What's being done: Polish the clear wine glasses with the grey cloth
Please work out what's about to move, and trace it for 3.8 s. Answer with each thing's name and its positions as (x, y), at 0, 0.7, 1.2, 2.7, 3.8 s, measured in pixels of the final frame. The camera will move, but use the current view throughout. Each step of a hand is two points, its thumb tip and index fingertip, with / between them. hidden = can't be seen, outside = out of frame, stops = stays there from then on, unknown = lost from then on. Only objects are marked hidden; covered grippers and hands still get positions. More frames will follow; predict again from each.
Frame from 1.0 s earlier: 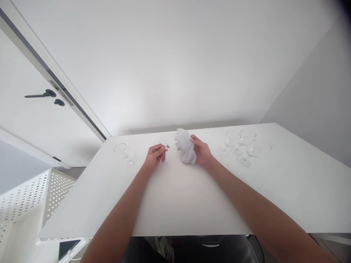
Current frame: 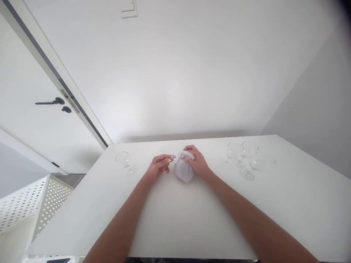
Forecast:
grey cloth: (184, 167) (178, 161) (180, 156) (173, 160) (174, 167)
clear wine glass: (178, 162) (176, 162) (175, 155) (170, 152) (167, 155)
left hand: (169, 160)/(173, 159) (170, 159)/(170, 163) (168, 157)/(169, 158) (174, 163)/(167, 165) (168, 159)/(167, 150)
right hand: (181, 156)/(182, 156) (178, 175)/(176, 174) (187, 149)/(176, 153) (176, 162)/(178, 160) (175, 166)/(178, 164)

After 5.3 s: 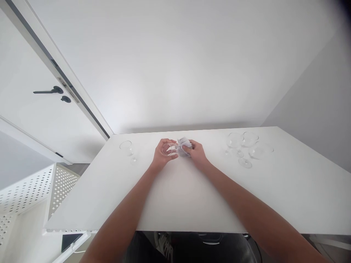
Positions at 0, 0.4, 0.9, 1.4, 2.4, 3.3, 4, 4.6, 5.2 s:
grey cloth: (184, 146) (186, 146) (186, 144) (186, 145) (179, 163) (222, 173) (234, 173) (214, 175) (142, 173)
clear wine glass: (172, 148) (173, 147) (173, 146) (170, 146) (173, 147) (227, 153) (232, 149) stops
left hand: (179, 156)/(172, 144) (177, 155)/(170, 143) (175, 153)/(168, 141) (173, 150)/(166, 139) (177, 151)/(171, 137) (176, 151)/(165, 159) (177, 152)/(165, 159) (176, 151)/(165, 159) (174, 148)/(165, 158)
right hand: (182, 146)/(183, 144) (184, 146)/(184, 141) (188, 141)/(186, 140) (187, 142)/(186, 140) (180, 162)/(173, 158) (228, 180)/(220, 170) (237, 177)/(231, 165) (216, 180)/(208, 172) (127, 160)/(126, 148)

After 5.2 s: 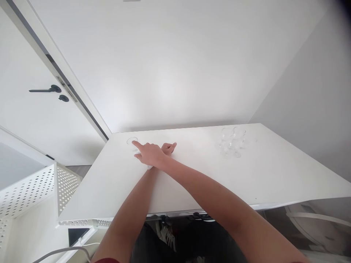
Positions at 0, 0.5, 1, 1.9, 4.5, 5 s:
grey cloth: (149, 165) (187, 145) (189, 138) (185, 135) stops
clear wine glass: (134, 146) (176, 137) (174, 139) (180, 136) (177, 139) (179, 139)
left hand: (176, 143)/(168, 152) (162, 135)/(170, 145) (175, 141)/(176, 140) (179, 145)/(175, 137) (165, 138)/(163, 145) (170, 139)/(167, 143)
right hand: (136, 154)/(134, 143) (184, 132)/(183, 137) (193, 130)/(188, 132) (191, 132)/(189, 130) (188, 143)/(183, 132) (191, 141)/(187, 130)

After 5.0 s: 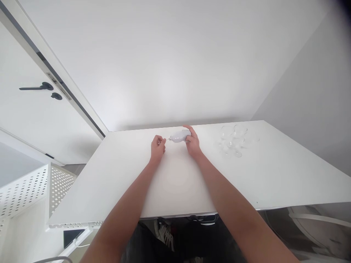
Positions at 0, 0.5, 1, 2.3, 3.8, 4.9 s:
grey cloth: (180, 136) (179, 136) (185, 134) (179, 133) (177, 131) (171, 136)
clear wine glass: (175, 137) (174, 138) (179, 136) (177, 136) (175, 135) (164, 133)
left hand: (166, 138)/(163, 142) (165, 138)/(160, 142) (172, 143)/(170, 144) (175, 144)/(175, 146) (171, 141)/(171, 141) (169, 141)/(171, 143)
right hand: (187, 140)/(184, 128) (185, 141)/(181, 130) (190, 139)/(188, 128) (189, 127)/(181, 129) (186, 129)/(180, 126) (172, 139)/(169, 133)

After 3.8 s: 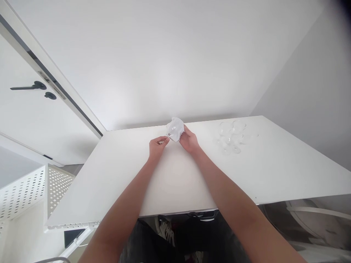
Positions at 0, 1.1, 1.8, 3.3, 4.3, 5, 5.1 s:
grey cloth: (175, 129) (168, 135) (171, 136) (171, 146) (170, 141) (175, 135) (176, 134)
clear wine glass: (173, 133) (161, 132) (164, 132) (164, 136) (163, 136) stops
left hand: (169, 140)/(169, 139) (167, 139)/(169, 141) (165, 137)/(162, 136) (166, 139)/(164, 128) (165, 139)/(160, 127) (166, 138)/(156, 129) (164, 137)/(152, 130)
right hand: (183, 127)/(178, 124) (170, 137)/(166, 131) (169, 140)/(170, 140) (168, 147)/(167, 148) (167, 143)/(169, 144) (173, 134)/(173, 133) (178, 129)/(176, 131)

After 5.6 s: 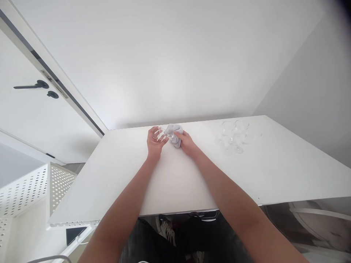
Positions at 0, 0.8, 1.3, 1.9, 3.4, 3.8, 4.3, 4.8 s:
grey cloth: (175, 135) (177, 137) (178, 136) (179, 137) (180, 133) (170, 145) (165, 148) (193, 155)
clear wine glass: (163, 134) (164, 135) (164, 135) (164, 135) (162, 134) (161, 135) (162, 135) (197, 139)
left hand: (168, 138)/(158, 128) (170, 139)/(160, 130) (170, 139)/(159, 130) (170, 139)/(160, 130) (165, 136)/(155, 127) (166, 137)/(157, 127) (163, 134)/(154, 126) (155, 132)/(158, 141)
right hand: (175, 131)/(174, 131) (173, 136)/(176, 134) (173, 135)/(176, 134) (174, 134)/(176, 135) (181, 136)/(178, 133) (173, 147)/(163, 144) (170, 151)/(163, 148) (197, 159)/(191, 149)

